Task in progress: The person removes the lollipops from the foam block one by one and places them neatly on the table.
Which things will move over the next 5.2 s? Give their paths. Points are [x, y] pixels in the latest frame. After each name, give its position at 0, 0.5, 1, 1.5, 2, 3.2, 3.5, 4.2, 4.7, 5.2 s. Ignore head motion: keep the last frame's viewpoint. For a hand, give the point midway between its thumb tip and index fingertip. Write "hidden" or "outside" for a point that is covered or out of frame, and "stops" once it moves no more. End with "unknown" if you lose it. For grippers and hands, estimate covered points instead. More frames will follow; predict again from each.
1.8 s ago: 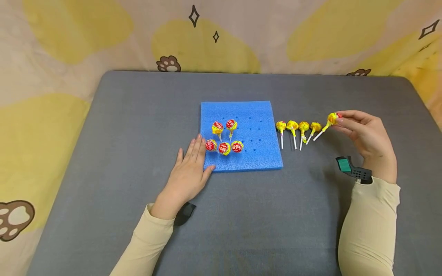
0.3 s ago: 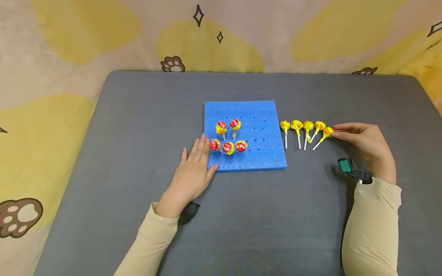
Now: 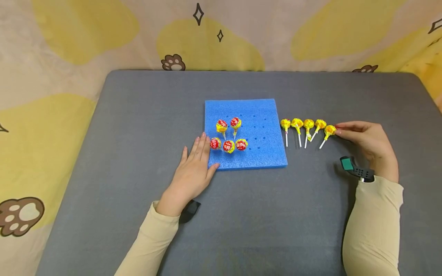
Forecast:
yellow and red lollipop: [241, 145] [241, 145] [241, 145] [241, 145] [241, 145] [246, 141] [249, 140] [252, 136] [264, 142] [284, 149]
right hand: [333, 129] [345, 122] [344, 113] [297, 119] [253, 141] [245, 143] [247, 141] [252, 134] [265, 140] [285, 148]

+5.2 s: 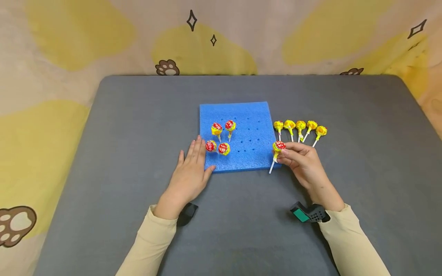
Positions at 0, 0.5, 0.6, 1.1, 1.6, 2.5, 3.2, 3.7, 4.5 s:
yellow and red lollipop: [278, 150] [293, 153] [291, 154] [286, 154] stops
yellow and red lollipop: [224, 149] [224, 149] [224, 149] [224, 149] [224, 149] [224, 149] [224, 149] [224, 149] [234, 146]
right hand: [278, 149] [293, 153] [290, 153] [283, 153] [288, 154] [293, 154] [251, 151] [228, 148] [232, 147]

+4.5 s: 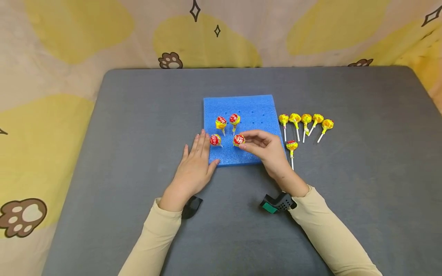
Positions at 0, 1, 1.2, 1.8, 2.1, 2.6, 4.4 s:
yellow and red lollipop: [238, 140] [258, 133] [261, 133] [284, 134] [294, 135] [302, 139] [304, 148]
right hand: [236, 141] [260, 130] [264, 130] [288, 130] [298, 131] [306, 134] [300, 145]

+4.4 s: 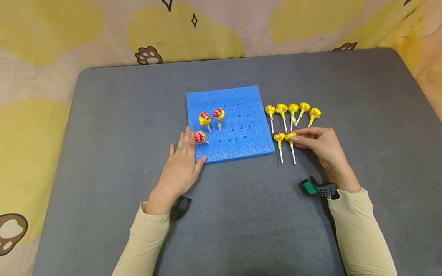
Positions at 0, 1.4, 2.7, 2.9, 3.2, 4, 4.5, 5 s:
right hand: [288, 137] [295, 138] [235, 115] [229, 115] [223, 117] [218, 114] stops

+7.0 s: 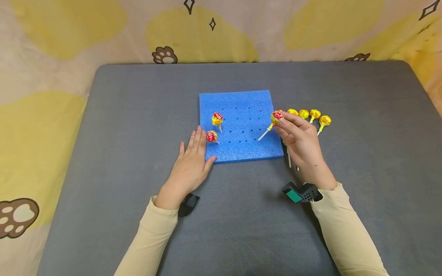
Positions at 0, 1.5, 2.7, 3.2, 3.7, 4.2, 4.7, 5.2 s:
yellow and red lollipop: [275, 120] [310, 143] [309, 144] [307, 147] stops
right hand: [278, 116] [312, 138] [312, 140] [317, 139] [320, 134] [299, 126] [264, 121] [236, 119]

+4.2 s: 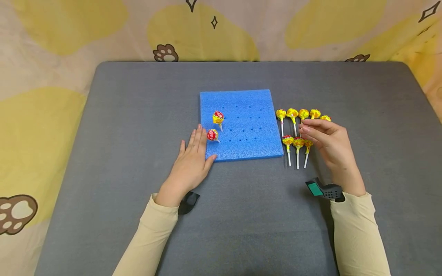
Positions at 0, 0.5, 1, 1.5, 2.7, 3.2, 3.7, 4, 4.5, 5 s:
yellow and red lollipop: [218, 119] [218, 119] [218, 119] [218, 118] [222, 117] [229, 110] [236, 106] [238, 107] [261, 116] [298, 124]
right hand: [300, 126] [265, 120] [237, 118] [220, 119] [221, 116] [231, 108] [239, 104] [239, 104] [262, 113] [301, 121]

